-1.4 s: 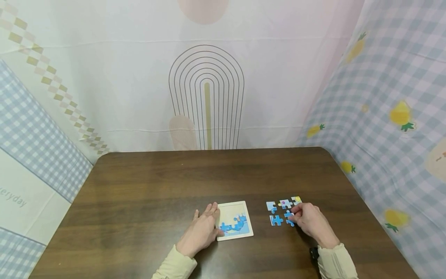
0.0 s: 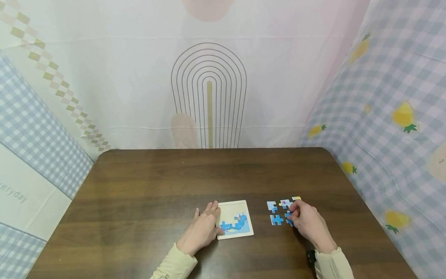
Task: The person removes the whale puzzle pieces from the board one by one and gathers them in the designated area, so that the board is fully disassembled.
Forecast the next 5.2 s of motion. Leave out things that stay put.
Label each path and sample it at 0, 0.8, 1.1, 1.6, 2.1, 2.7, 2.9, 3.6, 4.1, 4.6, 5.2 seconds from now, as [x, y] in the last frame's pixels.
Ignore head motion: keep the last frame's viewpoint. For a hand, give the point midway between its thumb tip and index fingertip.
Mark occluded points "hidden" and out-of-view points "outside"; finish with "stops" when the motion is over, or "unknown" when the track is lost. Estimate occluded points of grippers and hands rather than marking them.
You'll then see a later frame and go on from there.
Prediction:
right hand: [290, 214] [267, 205] [259, 206] [252, 208] [249, 210] [244, 209] [242, 211] [242, 217] stops

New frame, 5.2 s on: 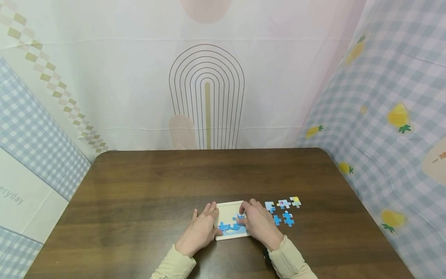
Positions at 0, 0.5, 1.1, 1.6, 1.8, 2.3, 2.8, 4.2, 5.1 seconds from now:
blue and white puzzle edge piece: [240, 217] [241, 217] [240, 217] [240, 217] [240, 216] [238, 215] [246, 215] [302, 214] [299, 216]
right hand: [241, 218] [241, 217] [240, 217] [238, 218] [238, 217] [238, 217] [246, 214] [304, 212] [302, 214]

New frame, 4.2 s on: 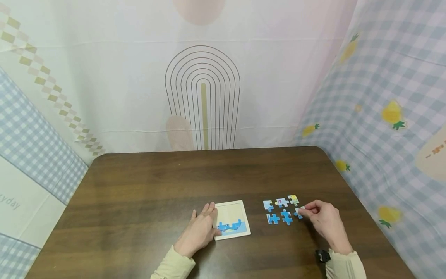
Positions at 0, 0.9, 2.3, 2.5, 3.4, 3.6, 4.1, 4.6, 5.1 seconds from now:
right hand: [302, 210] [300, 212] [301, 214] [301, 214] [301, 214] [301, 214] [301, 214] [301, 208] [292, 202]

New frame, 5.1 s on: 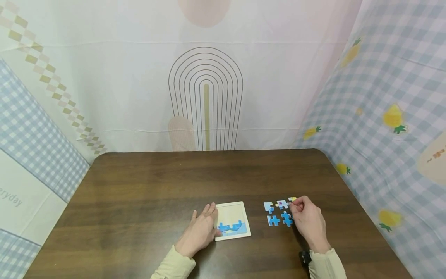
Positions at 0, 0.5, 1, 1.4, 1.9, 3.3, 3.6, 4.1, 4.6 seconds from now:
right hand: [293, 204] [267, 207] [247, 209] [239, 214] [232, 224] [227, 226] stops

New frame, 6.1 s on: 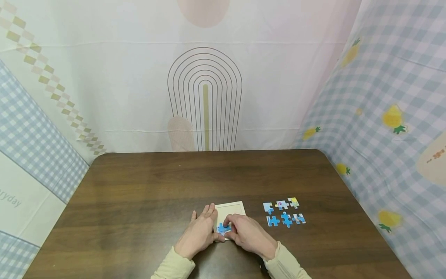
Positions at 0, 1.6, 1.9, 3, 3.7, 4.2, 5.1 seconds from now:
blue puzzle corner piece: [222, 230] [222, 230] [222, 230] [222, 229] [222, 230] [222, 230] [242, 223]
right hand: [226, 231] [226, 230] [226, 230] [225, 230] [224, 230] [223, 228] [242, 219]

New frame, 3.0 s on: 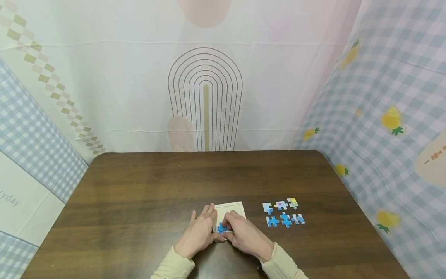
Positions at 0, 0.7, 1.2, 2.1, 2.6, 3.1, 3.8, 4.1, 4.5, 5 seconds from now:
blue puzzle corner piece: [222, 229] [221, 230] [222, 230] [242, 223] [270, 222] [275, 232] stops
right hand: [225, 230] [224, 230] [223, 228] [241, 219] [270, 218] [275, 228] [275, 230] stops

